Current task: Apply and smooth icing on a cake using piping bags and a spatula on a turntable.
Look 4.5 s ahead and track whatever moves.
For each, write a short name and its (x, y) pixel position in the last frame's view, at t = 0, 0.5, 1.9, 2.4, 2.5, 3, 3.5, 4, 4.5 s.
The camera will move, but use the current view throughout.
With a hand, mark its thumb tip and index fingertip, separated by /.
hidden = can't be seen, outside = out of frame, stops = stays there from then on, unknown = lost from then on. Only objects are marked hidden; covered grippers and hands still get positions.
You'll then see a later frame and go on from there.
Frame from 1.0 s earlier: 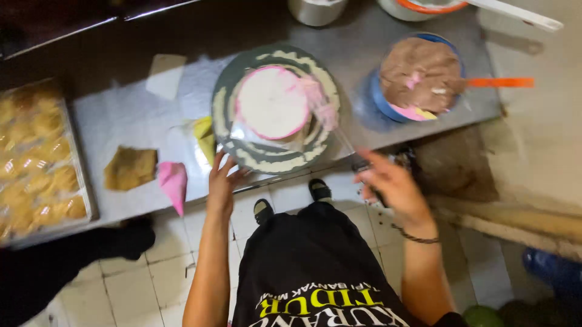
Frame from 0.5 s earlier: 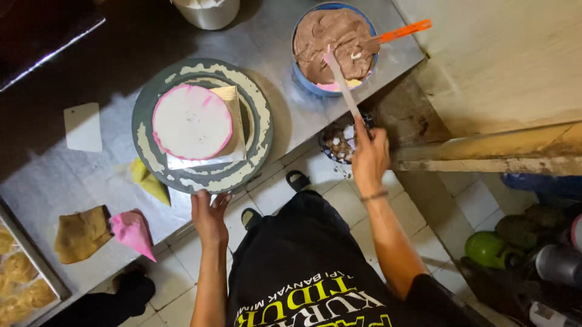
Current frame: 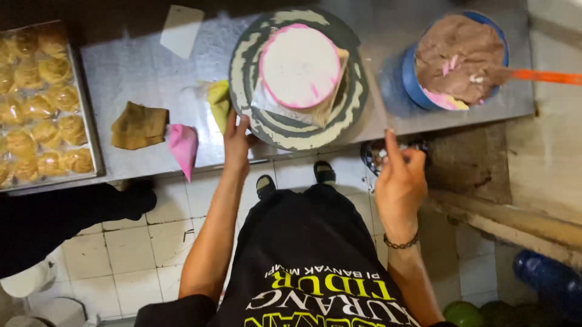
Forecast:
metal icing spatula with black handle: (385, 123) (348, 97) (394, 147) (362, 103) (359, 101) (331, 111) (411, 138) (425, 156) (386, 119)
left hand: (241, 114)/(233, 104) (247, 119)/(240, 108) (239, 111)/(231, 103) (249, 123)/(243, 112) (250, 123)/(244, 112) (252, 125)/(247, 115) (241, 141)/(249, 135) (251, 135)/(252, 126) (246, 119)/(240, 109)
right hand: (387, 162)/(385, 134) (361, 141)/(354, 116) (394, 185)/(396, 162) (368, 145)/(366, 121) (367, 145)/(363, 119) (343, 158)/(340, 131) (413, 170)/(423, 157) (408, 201)/(424, 174) (385, 167)/(388, 138)

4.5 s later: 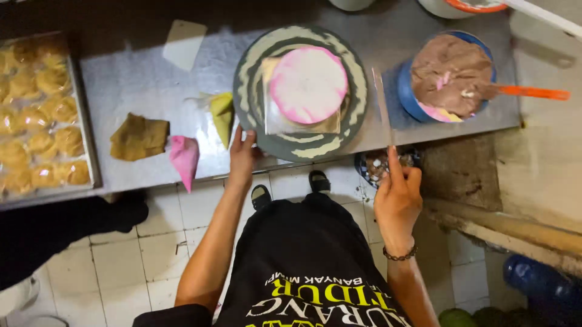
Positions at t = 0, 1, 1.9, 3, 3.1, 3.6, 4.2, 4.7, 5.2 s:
metal icing spatula with black handle: (387, 130) (407, 140) (399, 163) (344, 121) (331, 127) (404, 157) (394, 187) (381, 106) (386, 114)
pink and white iced cake on square board: (308, 86) (309, 85) (305, 87) (306, 88) (306, 88) (309, 88) (309, 88) (309, 88) (312, 102)
left hand: (248, 130)/(241, 120) (242, 145)/(246, 138) (236, 116)/(232, 107) (260, 140)/(255, 131) (259, 141)/(256, 132) (241, 154)/(256, 150) (263, 178)/(273, 177) (249, 99)/(244, 83) (255, 90)/(258, 87)
right hand: (387, 176)/(389, 149) (399, 181)/(403, 160) (395, 203)/(401, 179) (351, 168)/(348, 142) (345, 175)/(341, 148) (407, 183)/(418, 167) (394, 215)/(400, 196) (384, 139)/(389, 124) (351, 128)/(358, 128)

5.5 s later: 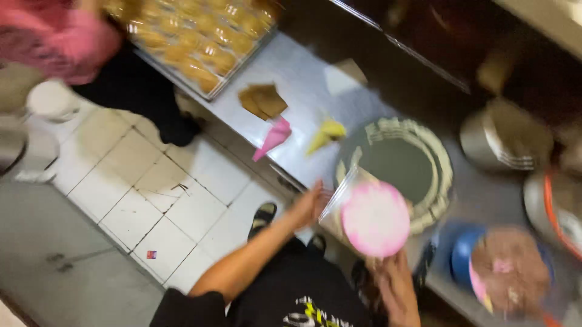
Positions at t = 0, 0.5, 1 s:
pink and white iced cake on square board: (374, 219) (305, 123) outside
left hand: (319, 176)/(332, 181) (243, 113)/(255, 112) outside
right hand: (382, 254)/(394, 241) (314, 169)/(328, 130) outside

